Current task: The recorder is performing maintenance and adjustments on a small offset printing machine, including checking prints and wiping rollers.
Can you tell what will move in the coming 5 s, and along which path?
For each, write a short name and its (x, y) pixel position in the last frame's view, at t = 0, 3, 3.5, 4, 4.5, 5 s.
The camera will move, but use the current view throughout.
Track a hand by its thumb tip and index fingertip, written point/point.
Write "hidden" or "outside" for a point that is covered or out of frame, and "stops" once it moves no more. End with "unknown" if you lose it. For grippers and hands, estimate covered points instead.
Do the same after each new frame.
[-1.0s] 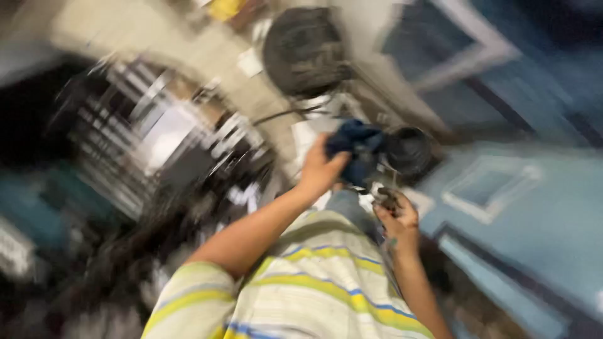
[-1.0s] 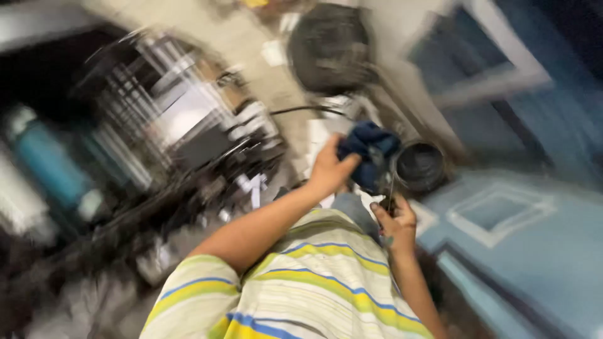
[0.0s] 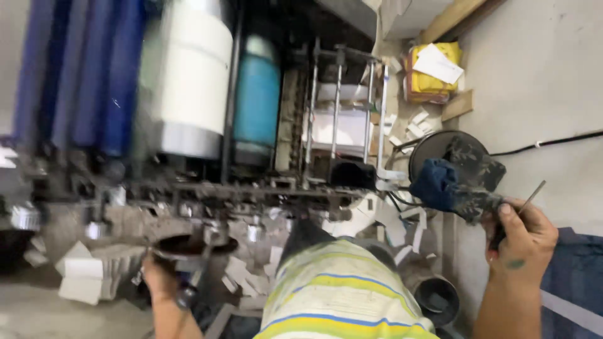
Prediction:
grey ink-stained rag: (476, 203) (475, 138) (483, 117) (432, 141) (378, 150) (367, 142)
thin red-handled screwdriver: (523, 205) (488, 112) (485, 99) (445, 125) (403, 153) (401, 146)
right hand: (505, 207)/(498, 206) (480, 112)/(476, 107) (475, 105)/(474, 92) (418, 154)/(415, 146) (401, 165)/(400, 149) (381, 142)/(379, 139)

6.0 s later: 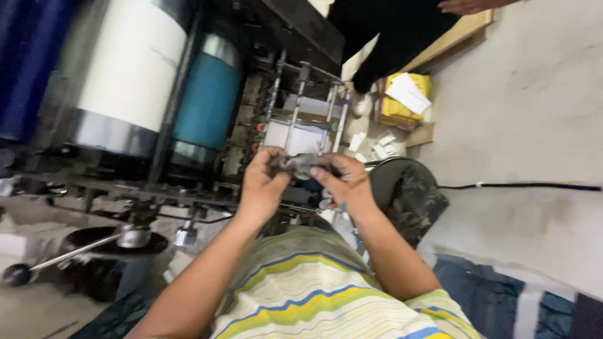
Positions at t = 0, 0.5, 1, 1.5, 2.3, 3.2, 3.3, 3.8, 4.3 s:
grey ink-stained rag: (301, 166) (310, 185) (294, 174) (300, 181) (336, 164) (314, 168) (318, 163) (281, 172) (265, 139)
thin red-handled screwdriver: (327, 185) (330, 193) (326, 186) (327, 165) hidden (321, 180) (324, 172) (297, 175) (285, 151)
left hand: (289, 169)/(291, 159) (302, 182)/(298, 170) (275, 177)/(284, 164) (283, 185)/(284, 172) (144, 260)/(123, 253) (72, 241)/(72, 231) (46, 263)/(27, 267) (276, 182)/(266, 166) (252, 132)/(246, 130)
right hand: (314, 172)/(313, 167) (317, 172)/(316, 170) (310, 178)/(312, 174) (321, 174)/(323, 170) (349, 166)/(353, 159) (326, 175)/(331, 170) (327, 169)/(332, 164) (294, 181)/(295, 174) (295, 159)/(288, 149)

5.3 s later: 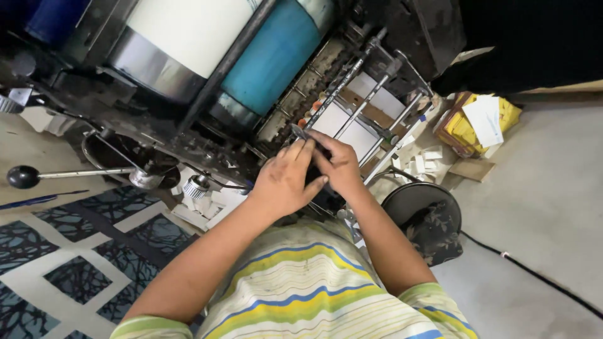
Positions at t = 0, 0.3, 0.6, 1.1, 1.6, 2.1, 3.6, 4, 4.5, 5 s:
grey ink-stained rag: (301, 135) (304, 117) (300, 106) (301, 95) (294, 99) (292, 99) hidden (287, 116) (298, 100) (322, 112)
thin red-handled screwdriver: (316, 148) (314, 122) hidden hidden hidden hidden hidden hidden hidden hidden
black press handwheel: (128, 160) (128, 160) (128, 160) (128, 161) (131, 165) (134, 167) (130, 168) (133, 173) (134, 175) (138, 169)
left hand: (324, 181)/(311, 140) (288, 212)/(285, 177) (129, 203)/(122, 198) (135, 161)/(103, 153) (146, 161)/(101, 152) (104, 161)/(108, 145) (108, 158)/(104, 141) (99, 152)/(104, 144) (101, 149)/(101, 137) (102, 147)/(109, 136)
right hand: (314, 152)/(311, 132) (310, 124)/(310, 111) (308, 107)/(308, 108) (304, 105)/(304, 103) (302, 108)/(300, 106) (300, 109)/(298, 107) (329, 73)/(327, 70) (298, 124)/(296, 124) (304, 112)/(302, 111) (321, 107)/(322, 102)

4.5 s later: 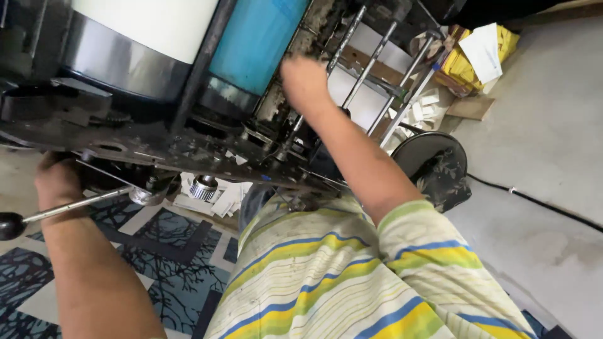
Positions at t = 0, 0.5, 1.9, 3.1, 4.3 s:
grey ink-stained rag: (285, 62) (317, 73) hidden (411, 190) (383, 187)
thin red-handled screwdriver: hidden hidden hidden (455, 188) (419, 190)
black press handwheel: (118, 179) (120, 171) hidden (131, 187) (131, 187)
left hand: (70, 158)/(67, 144) (71, 155)/(75, 141) (208, 269)/(206, 262) (283, 237)/(280, 220) (369, 187)/(373, 178)
right hand: (294, 76)/(292, 75) (316, 67)/(315, 61) (348, 163)/(348, 144) (433, 202)/(436, 191) (398, 202)/(396, 184)

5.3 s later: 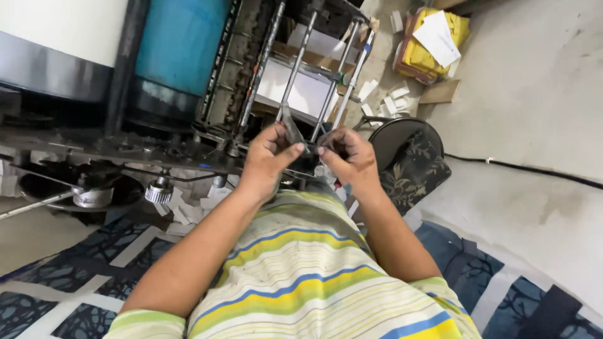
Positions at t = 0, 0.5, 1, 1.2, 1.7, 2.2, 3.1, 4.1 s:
grey ink-stained rag: (295, 134) (298, 138) (310, 151) (310, 150) (294, 134) (293, 128) (261, 92) (237, 140)
thin red-handled screwdriver: (332, 151) (323, 151) (335, 148) (341, 147) (311, 154) (307, 142) (279, 103) (282, 149)
left hand: (303, 148)/(298, 142) (303, 151)/(291, 141) (308, 163)/(307, 148) (299, 156)/(299, 150) (279, 135)/(278, 128) (290, 150)/(291, 138) (209, 177)/(191, 147) (212, 138)/(207, 129)
right hand: (322, 152)/(326, 148) (310, 160)/(320, 156) (315, 154)/(319, 138) (322, 144)/(327, 132) (313, 163)/(307, 147) (311, 151)/(301, 127) (278, 101)/(273, 90) (288, 155)/(279, 140)

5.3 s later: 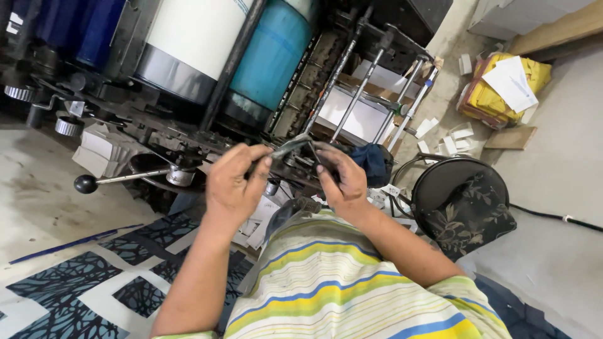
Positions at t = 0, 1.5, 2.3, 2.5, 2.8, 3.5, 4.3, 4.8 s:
grey ink-stained rag: (290, 146) (322, 45) (325, 44) (357, 106) (320, 67) (346, 114) (299, 95) (295, 100)
left hand: (271, 160)/(270, 152) (168, 166)/(147, 162) (165, 168)/(154, 164) (164, 165)/(151, 161) (164, 163)/(152, 160) (166, 164)/(149, 156) (164, 161)/(153, 159) (161, 167)/(154, 165)
right hand: (322, 169)/(319, 155) (328, 53)/(324, 47) (321, 57)/(321, 48) (305, 84)/(306, 76) (315, 78)/(317, 68) (299, 109)/(300, 105) (306, 103)/(305, 103) (300, 116)/(300, 107)

